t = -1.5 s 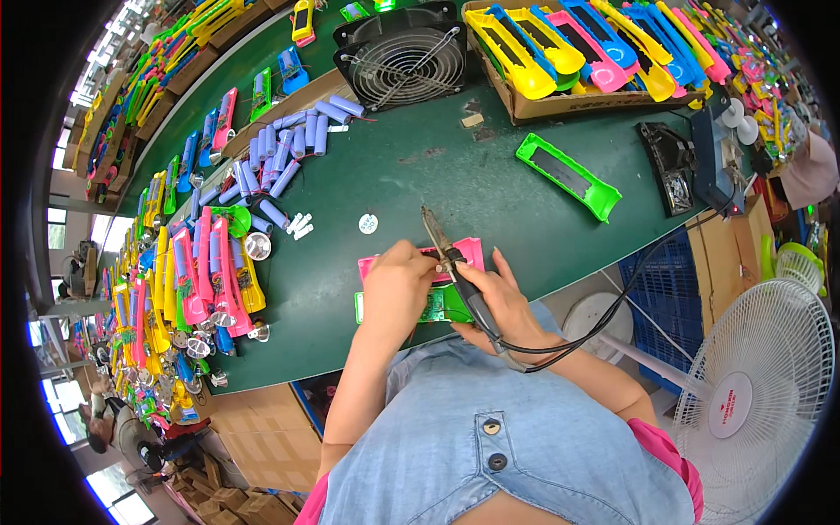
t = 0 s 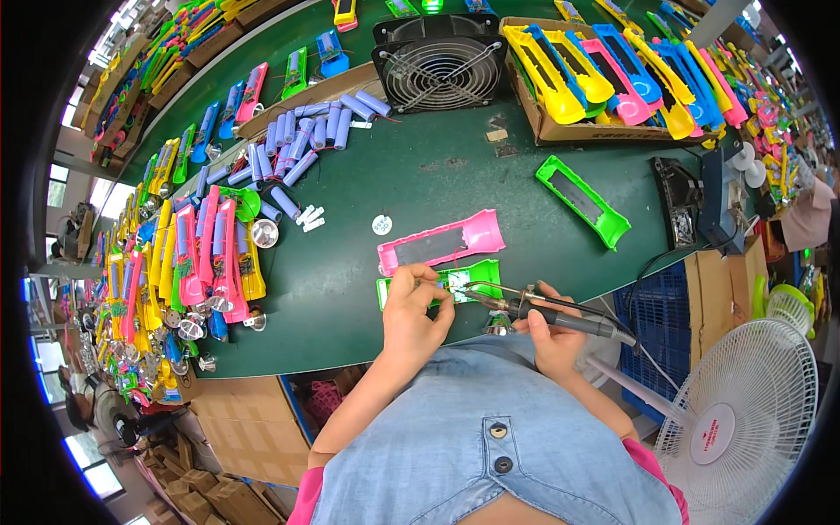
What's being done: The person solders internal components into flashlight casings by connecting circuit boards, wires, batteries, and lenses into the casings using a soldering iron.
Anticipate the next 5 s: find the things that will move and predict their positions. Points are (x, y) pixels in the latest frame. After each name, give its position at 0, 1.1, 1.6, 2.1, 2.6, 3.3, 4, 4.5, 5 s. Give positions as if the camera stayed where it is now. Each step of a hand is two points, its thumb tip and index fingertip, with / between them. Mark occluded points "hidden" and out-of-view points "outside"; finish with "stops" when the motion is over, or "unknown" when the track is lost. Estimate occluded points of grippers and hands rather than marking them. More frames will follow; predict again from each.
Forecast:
soldering iron: (551, 315) (556, 321) (559, 323) (556, 324) (554, 324) (546, 322) (619, 291) (626, 254) (620, 248)
pink flashlight cover with solar panel: (440, 244) (440, 244) (440, 244) (440, 244) (440, 244) (440, 244) (445, 236) (439, 271) (292, 22)
green flashlight casing with battery: (444, 285) (439, 285) (439, 285) (440, 283) (441, 285) (443, 286) (450, 293) (450, 293) (310, 14)
left hand: (446, 300)/(444, 296) (399, 334)/(410, 320) (410, 322)/(420, 308) (417, 320)/(432, 313) (446, 312)/(454, 298) (445, 315)/(455, 302) (390, 247)/(394, 228) (415, 311)/(400, 302) (302, 46)/(281, 42)
right hand: (528, 318)/(534, 298) (534, 324)/(541, 303) (538, 324)/(545, 304) (535, 326)/(544, 308) (533, 325)/(541, 308) (528, 322)/(534, 306) (602, 283)/(614, 271) (602, 246)/(631, 221) (599, 255)/(625, 231)

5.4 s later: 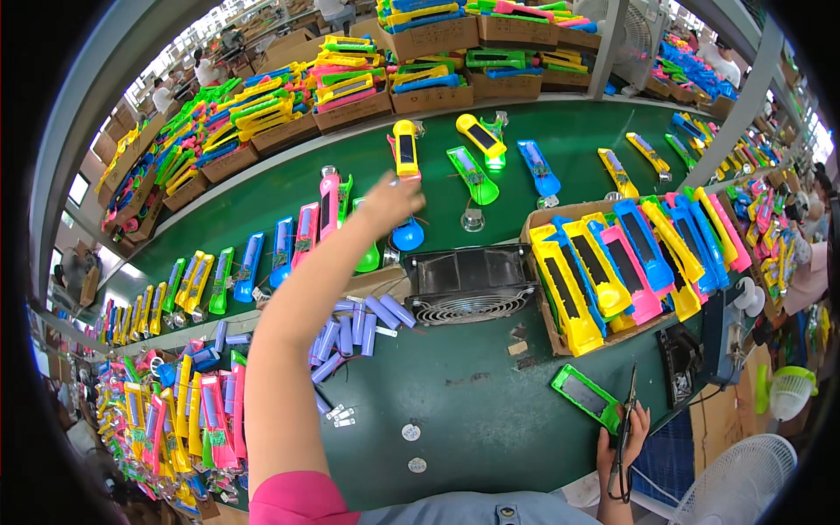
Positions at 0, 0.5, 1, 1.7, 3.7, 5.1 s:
soldering iron: (627, 420) (622, 426) (622, 432) (537, 461) (548, 484) (526, 456)
green flashlight cover with solar panel: (587, 398) (588, 402) (588, 399) (502, 433) (486, 483) (463, 461)
blue flashlight casing with battery: (406, 228) (404, 205) (454, 481) (445, 484) (452, 499) (460, 510)
left hand: (398, 206)/(406, 199) (368, 242)/(382, 192) (470, 507)/(479, 468) (473, 498)/(473, 498) (461, 506)/(481, 497) (435, 458)/(433, 456)
right hand: (603, 427)/(630, 411) (605, 426)/(628, 411) (613, 422)/(623, 409) (529, 462)/(533, 451) (527, 489)/(537, 473) (505, 459)/(504, 450)

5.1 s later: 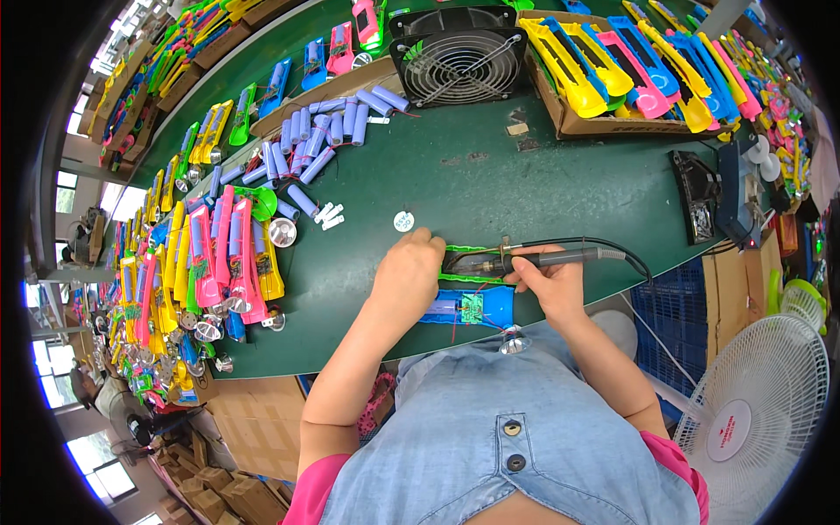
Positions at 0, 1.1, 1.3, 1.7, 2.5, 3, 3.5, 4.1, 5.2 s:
soldering iron: (538, 260) (567, 274) (564, 272) (550, 276) (571, 268) (573, 276) (508, 294) (539, 269) (570, 314)
green flashlight cover with solar panel: (466, 264) (492, 264) (487, 267) (475, 267) (466, 268) (465, 269) (464, 266) (475, 245) (475, 245)
blue flashlight casing with battery: (458, 307) (458, 307) (458, 307) (458, 307) (458, 307) (458, 307) (460, 309) (472, 286) (469, 287)
left hand: (434, 262)/(433, 260) (450, 270)/(451, 261) (481, 291)/(488, 279) (487, 294)/(486, 287) (470, 273)/(473, 273) (469, 274)/(472, 274) (468, 275)/(468, 271) (467, 314)/(474, 306) (471, 304)/(467, 302)
right hand: (514, 262)/(512, 253) (540, 293)/(557, 255) (538, 294)/(556, 251) (526, 288)/(541, 249) (552, 273)/(552, 259) (557, 278)/(559, 260) (489, 334)/(507, 273) (515, 305)/(518, 244) (556, 312)/(562, 297)

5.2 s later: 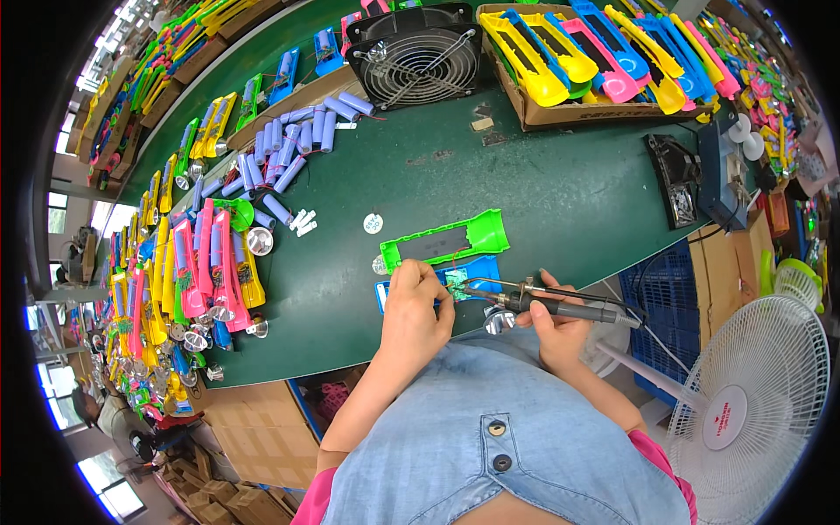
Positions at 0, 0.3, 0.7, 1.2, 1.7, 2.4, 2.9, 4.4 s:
soldering iron: (546, 306) (546, 305) (563, 309) (555, 310) (556, 314) stops
left hand: (444, 301)/(440, 299) (443, 300)/(440, 298) (444, 298)/(440, 296) (408, 352)/(418, 338) (440, 313)/(442, 303) (446, 315)/(452, 296) stops
right hand: (531, 305)/(537, 289) (530, 305)/(533, 292) (545, 307)/(551, 292) (535, 312)/(542, 294) (534, 316)/(542, 298) (534, 321)/(541, 305) stops

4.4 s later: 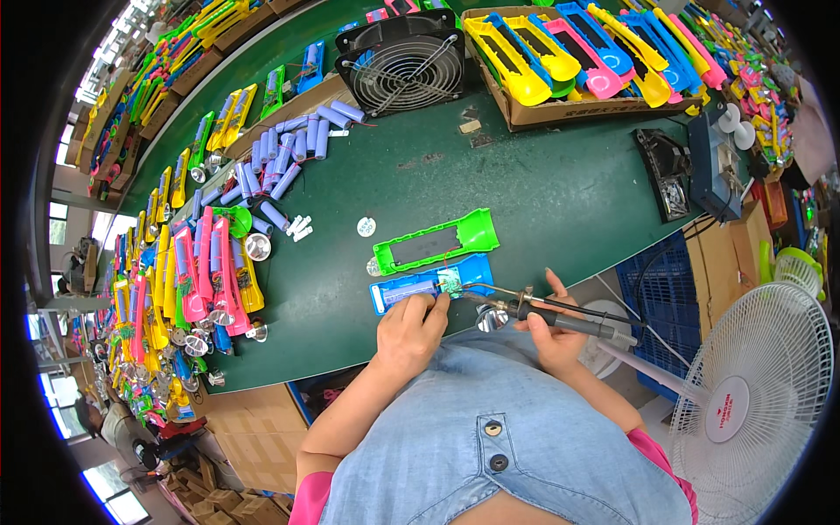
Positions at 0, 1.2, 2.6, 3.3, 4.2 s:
soldering iron: (547, 315) (628, 242) (615, 246) (664, 63) (515, 295)
green flashlight cover with solar panel: (436, 243) (431, 248) outside stops
blue flashlight casing with battery: (432, 285) (443, 266) outside outside outside
blue flashlight casing with battery: (348, 29) (348, 29) (348, 29) (426, 297) (413, 303)
yellow flashlight cover with solar panel: (634, 39) (634, 39) (634, 39) (627, 34) (454, 267)
left hand: (437, 313)/(444, 296) (412, 299)/(380, 281) (342, 26)/(357, 5) (416, 319)/(417, 264) (388, 265)/(387, 257)
right hand: (528, 317)/(534, 302) (613, 233)/(624, 219) (608, 234)/(615, 219) (650, 50)/(649, 24) (509, 298)/(500, 279)

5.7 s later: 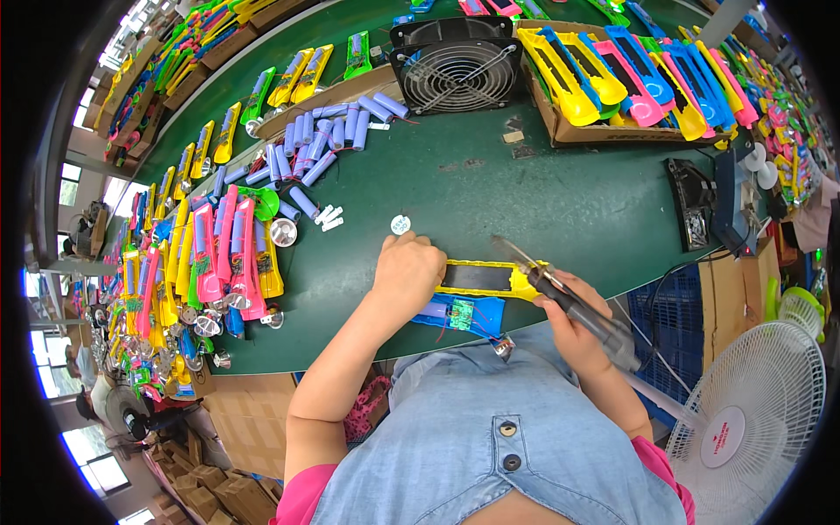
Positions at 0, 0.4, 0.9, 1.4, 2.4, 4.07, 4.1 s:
soldering iron: (564, 298) (560, 287) (561, 287) (540, 284) (562, 266) (569, 325) (576, 329)
blue flashlight casing with battery: (453, 314) (453, 314) (453, 314) (453, 314) (453, 314) (462, 289) (464, 290)
yellow flashlight cover with solar panel: (483, 278) (484, 279) (485, 276) (461, 271) (461, 271) (468, 246) (468, 246)
left hand: (434, 276)/(433, 274) (432, 275)/(430, 273) (469, 325)/(483, 308) (467, 285)/(471, 278) (466, 274)/(467, 274) (471, 305)/(471, 301) (470, 305)/(469, 302)
right hand: (539, 302)/(550, 280) (535, 305)/(556, 266) (535, 303)/(552, 264) (515, 294)/(523, 264) (547, 272)/(546, 260) (545, 325)/(553, 307) (545, 329)/(551, 312)

